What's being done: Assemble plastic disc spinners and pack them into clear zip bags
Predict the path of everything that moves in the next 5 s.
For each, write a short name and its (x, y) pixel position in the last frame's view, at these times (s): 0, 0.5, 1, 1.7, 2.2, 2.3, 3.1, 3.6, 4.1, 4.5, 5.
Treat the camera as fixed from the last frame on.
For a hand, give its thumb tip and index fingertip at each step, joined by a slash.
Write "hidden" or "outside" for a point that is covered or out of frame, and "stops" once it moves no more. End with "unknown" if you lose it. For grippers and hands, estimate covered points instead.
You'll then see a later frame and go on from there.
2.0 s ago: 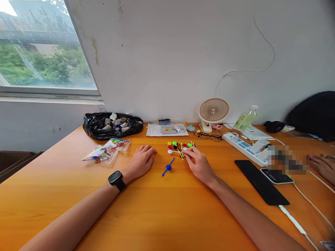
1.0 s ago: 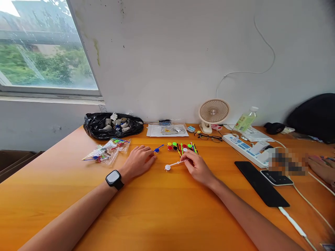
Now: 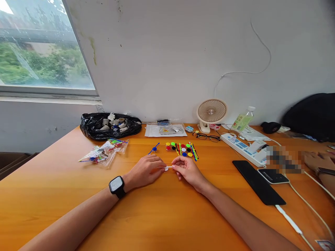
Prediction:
left hand: (165, 169)/(168, 170) (167, 175)/(167, 172) (166, 171)/(167, 159) (144, 151)/(148, 148) (147, 150)/(150, 149) stops
right hand: (171, 165)/(173, 165) (170, 166)/(173, 166) (180, 153)/(178, 160) (181, 161)/(184, 161) (181, 160)/(184, 163) (182, 160)/(184, 163) (185, 156)/(187, 159) (180, 160)/(178, 158) (180, 160)/(178, 157) (178, 162)/(175, 161) (178, 162)/(177, 161)

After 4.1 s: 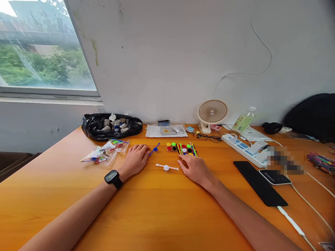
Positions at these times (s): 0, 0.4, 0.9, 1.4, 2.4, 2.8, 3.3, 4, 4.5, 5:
white plastic arrow: (166, 167) (166, 167) (166, 167) (170, 164) (146, 153) stops
black plastic disc: (174, 149) (174, 149) (174, 149) (174, 149) (174, 148) (168, 169) stops
black plastic arrow: (177, 149) (177, 149) (176, 155) (178, 155) (179, 151) (175, 166) (166, 166) (170, 167) stops
left hand: (149, 151)/(151, 151) (149, 152)/(151, 151) (149, 151)/(150, 151) (166, 174)/(173, 170) (161, 170)/(163, 173) (166, 177)/(167, 162) (165, 169)/(168, 162) (163, 169)/(169, 166) (165, 171)/(169, 170) (167, 173)/(172, 171)
right hand: (180, 160)/(179, 157) (179, 163)/(176, 161) (179, 162)/(177, 161) (183, 156)/(182, 158) (183, 158)/(179, 158) (183, 165)/(183, 171) (176, 166)/(172, 169) (172, 166)/(173, 164) (171, 168)/(173, 169) (173, 167)/(174, 169)

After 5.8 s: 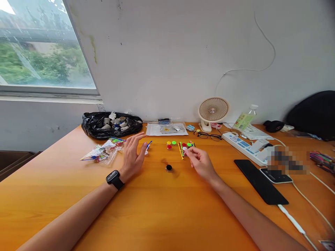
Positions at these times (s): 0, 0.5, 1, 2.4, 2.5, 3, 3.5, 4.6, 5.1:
black plastic disc: (169, 167) (169, 167) (169, 167) (169, 167) (169, 167) (169, 167) (169, 167) (166, 164) (157, 160)
black plastic arrow: (169, 167) (169, 167) (169, 167) (169, 167) (169, 167) (169, 167) (169, 167) (169, 160) (159, 158)
yellow plastic arrow: hidden hidden hidden (183, 144) (184, 145) (185, 147) (183, 148) (180, 148) (176, 147)
left hand: (145, 144)/(147, 137) (147, 144)/(149, 139) (148, 145)/(150, 141) (149, 146)/(151, 145) (149, 146)/(151, 145) (150, 146)/(151, 146) (150, 146)/(152, 146) (167, 175)/(171, 171) (152, 153)/(153, 151)
right hand: (186, 149)/(185, 156) (183, 158)/(186, 160) (184, 157)/(185, 161) (191, 147)/(188, 147) (193, 145)/(190, 145) (195, 145)/(190, 143) (187, 150)/(184, 145) (185, 150)/(181, 151) (185, 154)/(178, 154)

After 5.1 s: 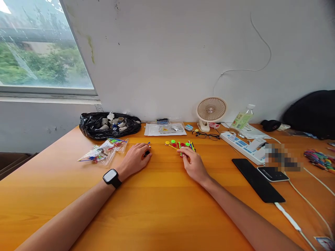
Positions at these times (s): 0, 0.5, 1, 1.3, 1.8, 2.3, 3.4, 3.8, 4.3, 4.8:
black plastic disc: (156, 160) (147, 157) (139, 153) (139, 153) (139, 153) (139, 153) (139, 153) (139, 153) (139, 153) hidden
black plastic arrow: (157, 158) (148, 156) (138, 155) (138, 155) (138, 155) (138, 155) (138, 155) (138, 155) (138, 155) hidden
yellow plastic disc: (167, 143) (167, 143) (167, 143) (167, 143) (167, 143) (169, 171) (165, 167) (166, 168) (166, 169) (165, 172)
yellow plastic arrow: (174, 147) (173, 146) (173, 146) (173, 146) (173, 146) (176, 165) (168, 164) (168, 167) (169, 167) (169, 176)
left hand: (150, 153)/(151, 151) (152, 155)/(150, 150) (165, 174)/(171, 164) (165, 173)/(171, 164) (165, 173)/(171, 164) (163, 168)/(166, 154) (165, 173)/(168, 164) (164, 171)/(168, 166) (166, 175)/(167, 173) (161, 165)/(162, 148)
right hand: (184, 154)/(176, 154) (180, 155)/(173, 151) (174, 158)/(171, 149) (175, 158)/(171, 150) (175, 157)/(172, 150) (180, 152)/(189, 164) (171, 159)/(173, 169) (170, 161)/(173, 171) (170, 163)/(174, 169) (183, 147)/(184, 161)

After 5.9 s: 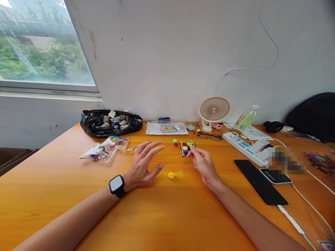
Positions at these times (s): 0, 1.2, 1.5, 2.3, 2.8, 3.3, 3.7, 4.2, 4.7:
red plastic disc: (176, 144) (176, 144) (176, 144) (176, 144) (176, 144) (176, 144) (176, 144) (175, 153) (172, 160)
red plastic arrow: (180, 147) (178, 151) (179, 154) (181, 157) (180, 147) (181, 143) (182, 145) (180, 153) (177, 159)
left hand: (163, 164)/(166, 148) (161, 158)/(165, 152) (161, 158)/(165, 152) (162, 160)/(166, 155) (162, 159)/(165, 154) (164, 163)/(168, 158) (166, 166)/(170, 160) (173, 191)/(179, 169) (173, 186)/(177, 170)

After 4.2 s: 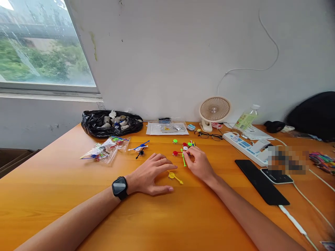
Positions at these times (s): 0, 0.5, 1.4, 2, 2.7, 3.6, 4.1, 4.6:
yellow plastic disc: (172, 175) (171, 175) (161, 157) (156, 148) (163, 156) stops
yellow plastic arrow: (174, 176) (174, 178) (161, 167) (156, 148) (164, 156) stops
red plastic disc: (175, 153) (173, 160) (172, 162) (169, 167) (166, 172) (169, 168) stops
red plastic arrow: (181, 153) (178, 159) (177, 160) (175, 165) (169, 156) (170, 166) (170, 168) (167, 168)
left hand: (173, 191)/(179, 169) (173, 186)/(178, 170) (164, 169)/(157, 170) (154, 152)/(155, 149) (159, 159)/(166, 151) (168, 169)/(170, 168) (170, 173)/(169, 173) (158, 154)/(162, 150)
right hand: (185, 151)/(186, 158) (182, 155)/(186, 163) (182, 157)/(187, 164) (179, 162)/(186, 169) (177, 163)/(175, 166) (174, 168)/(170, 172) (175, 168)/(172, 173) (180, 154)/(174, 161)

